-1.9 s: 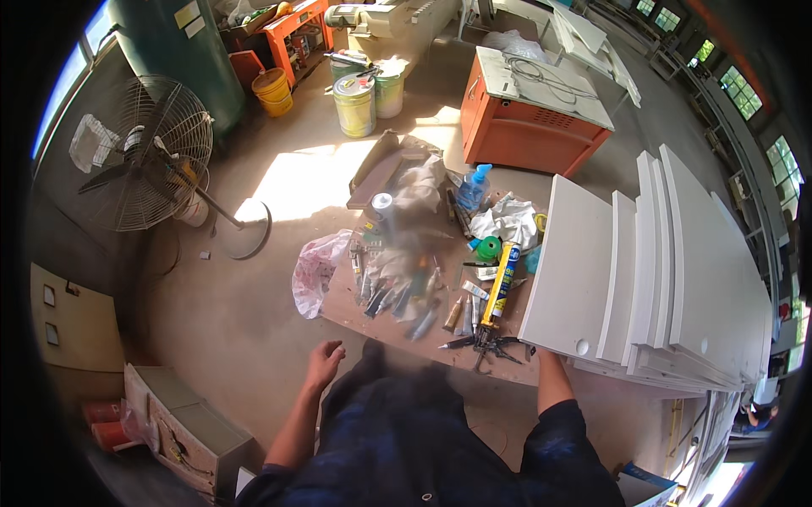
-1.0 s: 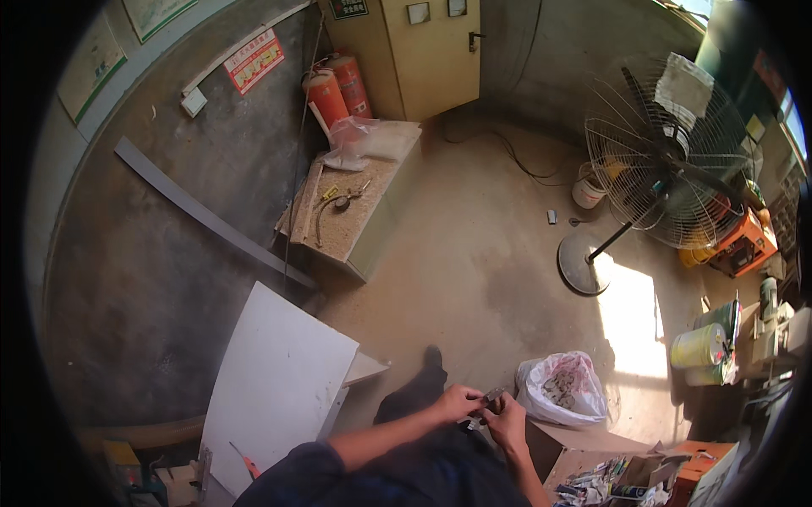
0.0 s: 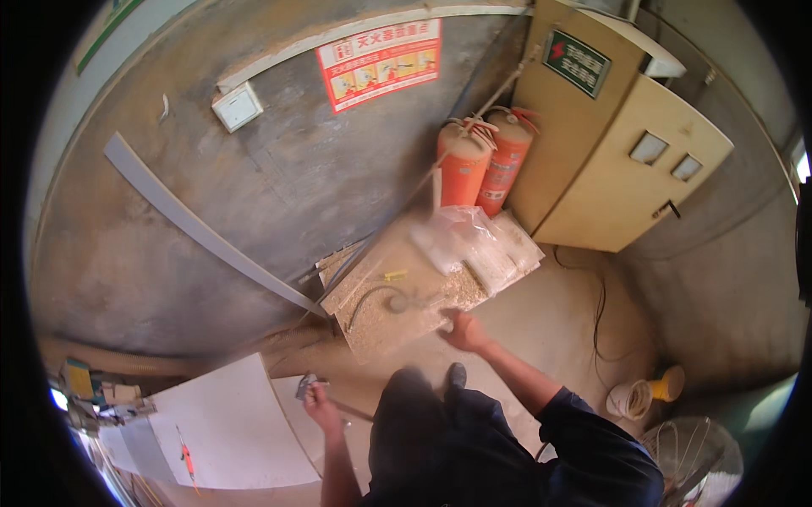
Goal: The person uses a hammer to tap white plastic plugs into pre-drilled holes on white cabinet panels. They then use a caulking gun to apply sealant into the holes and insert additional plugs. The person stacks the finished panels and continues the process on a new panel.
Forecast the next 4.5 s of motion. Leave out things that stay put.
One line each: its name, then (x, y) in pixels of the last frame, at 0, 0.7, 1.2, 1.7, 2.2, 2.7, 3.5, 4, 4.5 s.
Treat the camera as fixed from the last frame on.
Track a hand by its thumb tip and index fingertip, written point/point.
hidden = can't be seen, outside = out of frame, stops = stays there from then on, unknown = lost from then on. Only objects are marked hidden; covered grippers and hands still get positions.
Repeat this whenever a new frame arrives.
wooden-handled hammer: (332, 401) hidden hidden (518, 429) (522, 423) (517, 427) (490, 457) outside outside
left hand: (316, 386)/(324, 388) (465, 473)/(464, 475) (500, 426)/(509, 433) (514, 423)/(514, 430) (517, 420)/(524, 425) (514, 420)/(524, 424) (473, 460)/(480, 454) outside outside
right hand: (435, 332)/(438, 310) (451, 238)/(450, 226) (451, 261)/(454, 259) (433, 274)/(430, 272) (411, 280)/(409, 277) (406, 279)/(404, 277) (389, 254)/(389, 250) outside outside

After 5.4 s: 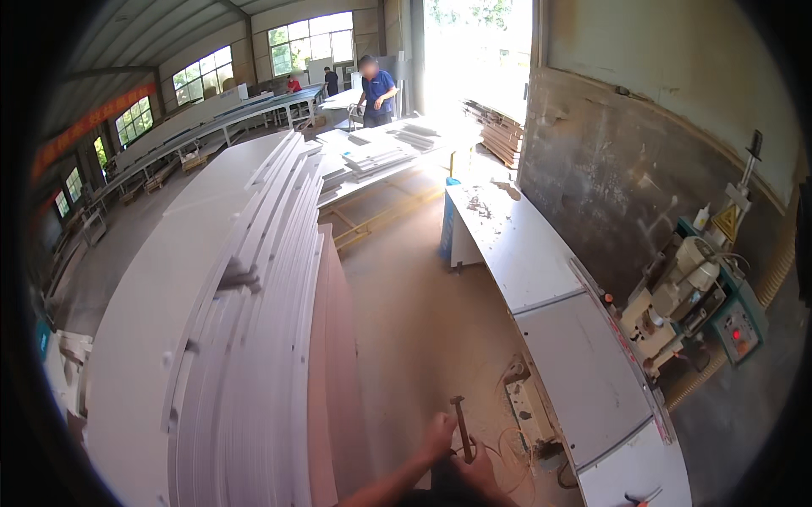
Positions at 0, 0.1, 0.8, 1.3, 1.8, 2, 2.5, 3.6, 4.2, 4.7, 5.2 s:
wooden-handled hammer: (463, 430) (458, 423) (425, 236) (431, 179) (399, 155) (404, 153) (405, 151) (410, 147) (415, 145) stops
strip of white plastic plugs: hidden hidden (391, 281) (389, 177) (361, 182) (353, 179) hidden hidden hidden hidden hidden
left hand: (455, 409)/(455, 414) (448, 403)/(451, 410) (381, 275)/(385, 276) (385, 172)/(388, 174) (360, 176)/(358, 179) (354, 180)/(354, 183) (354, 185)/(348, 185) (357, 171)/(357, 172) (323, 189)/(322, 190) (394, 166)/(392, 166) (322, 191)/(317, 191)
right hand: (450, 453)/(473, 435) (453, 438)/(471, 422) (424, 243)/(422, 245) (426, 184)/(425, 187) (401, 156)/(400, 160) (406, 154)/(405, 158) (405, 154)/(405, 157) (414, 150)/(412, 153) (415, 147)/(414, 150) (420, 149)/(419, 153) (420, 153)/(419, 156)

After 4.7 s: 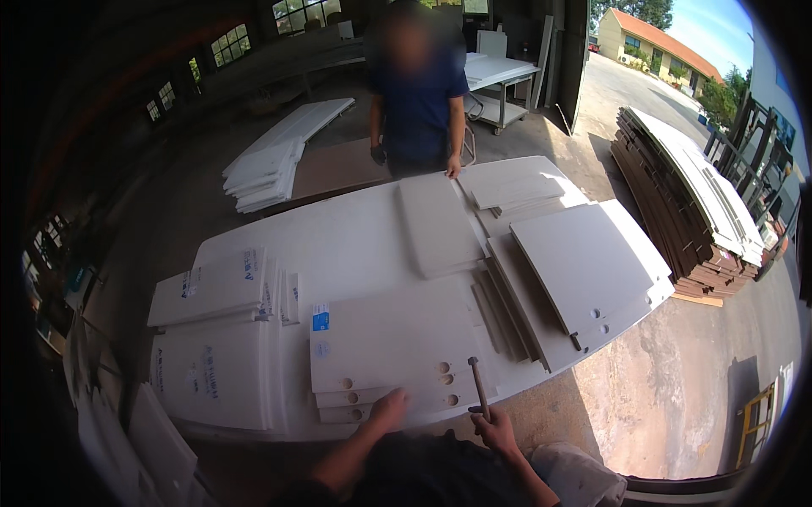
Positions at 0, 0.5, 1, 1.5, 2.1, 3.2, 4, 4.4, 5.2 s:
wooden-handled hammer: (481, 392) (471, 396) (468, 386) (472, 391) (491, 408) (493, 402) (494, 384) (485, 375) (471, 374)
strip of white plastic plugs: hidden hidden hidden (351, 379) (437, 363) (442, 368) hidden hidden hidden
left hand: (402, 401)/(398, 396) (240, 403)/(233, 399) (260, 399)/(254, 395) (353, 383)/(351, 378) (435, 366)/(433, 362) (444, 368)/(443, 367) (443, 372)/(441, 369) (446, 371)/(440, 367) (449, 370)/(443, 368)
right hand: (475, 416)/(473, 414) (473, 419)/(471, 416) (466, 412)/(462, 409) (469, 418)/(467, 415) (481, 431)/(486, 430) (487, 430)/(484, 426) (486, 413)/(486, 409) (489, 399)/(490, 391) (474, 393)/(479, 397)

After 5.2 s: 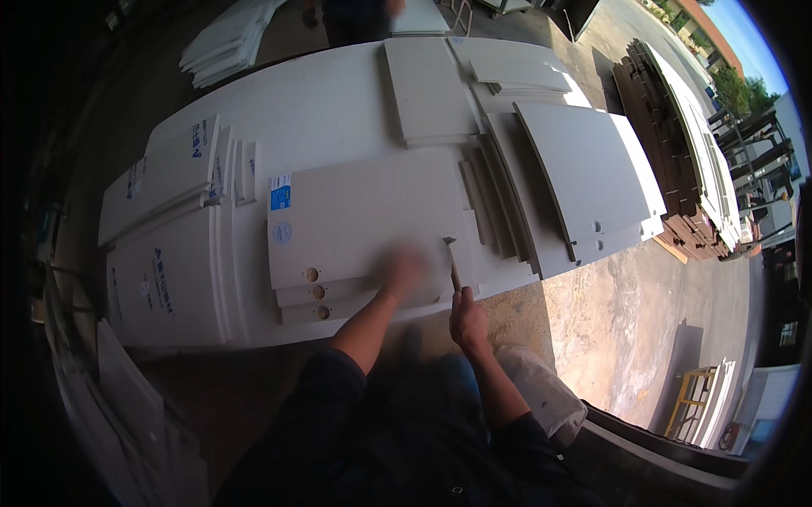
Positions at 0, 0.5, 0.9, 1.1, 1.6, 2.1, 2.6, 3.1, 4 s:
wooden-handled hammer: (454, 270) (454, 272) (445, 278) (445, 275) (447, 286) (439, 279) (432, 271) (431, 269) (399, 284)
strip of white plastic plugs: hidden hidden (414, 259) (408, 252) (395, 258) (399, 259) (400, 261) (400, 261) hidden
left hand: (426, 261)/(420, 257) (424, 258)/(418, 254) (416, 254)/(409, 247) (407, 254)/(403, 250) (385, 261)/(382, 258) (397, 260)/(391, 258) (400, 262)/(395, 256) (403, 263)/(397, 260) (310, 276)/(308, 273)
right hand: (457, 293)/(461, 298) (454, 298)/(459, 303) (449, 298)/(456, 302) (451, 300)/(457, 303) (448, 314)/(451, 314) (446, 306)/(447, 310) (436, 298)/(438, 298) (433, 300)/(438, 302) (410, 304)/(414, 308)

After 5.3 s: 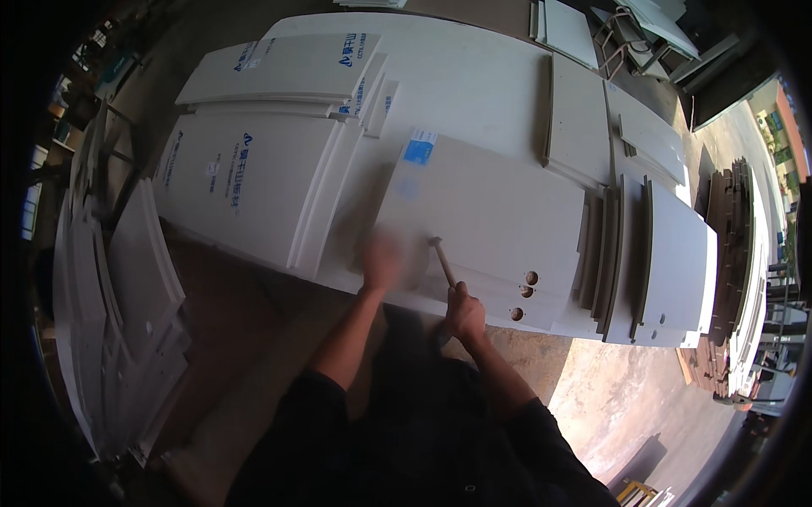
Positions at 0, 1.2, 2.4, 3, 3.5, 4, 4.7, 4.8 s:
wooden-handled hammer: (445, 266) (433, 253) (428, 265) (527, 310) (537, 343) (535, 340) stops
left hand: (399, 246)/(396, 241) (401, 245)/(396, 242) (383, 245)/(379, 243) (478, 293)/(476, 288) (514, 292)/(514, 287) (515, 292)/(521, 286) (507, 294)/(509, 288) (506, 294)/(507, 289)
right hand: (451, 290)/(457, 295) (440, 285)/(441, 290) (435, 282)/(443, 289) (521, 333)/(510, 342) (530, 363)/(516, 368) (528, 360)/(515, 365) stops

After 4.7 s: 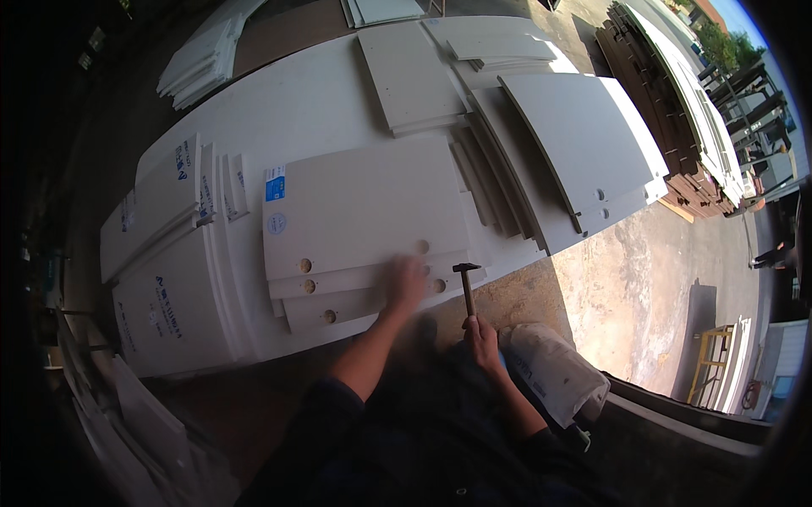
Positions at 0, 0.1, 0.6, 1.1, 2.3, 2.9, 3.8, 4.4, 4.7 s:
wooden-handled hammer: (468, 295) (471, 294) (456, 278) (449, 282) (449, 278) (432, 282) (431, 278) (433, 285) (454, 273)
strip of white plastic plugs: hidden hidden (422, 268) (424, 267) (406, 268) (405, 271) (404, 273) (333, 281) (291, 290)
left hand: (421, 270)/(419, 264) (420, 270)/(417, 266) (423, 267)/(419, 265) (423, 267)/(420, 265) (405, 269)/(402, 266) (402, 272)/(400, 269) (403, 271)/(400, 268) (335, 278)/(330, 277) (284, 292)/(279, 292)
right hand: (473, 317)/(467, 329) (474, 317)/(467, 329) (463, 304)/(461, 311) (456, 305)/(458, 309) (456, 307)/(459, 312) (443, 306)/(447, 312) (439, 308)/(446, 312) (442, 305)/(451, 310) (459, 293)/(463, 301)

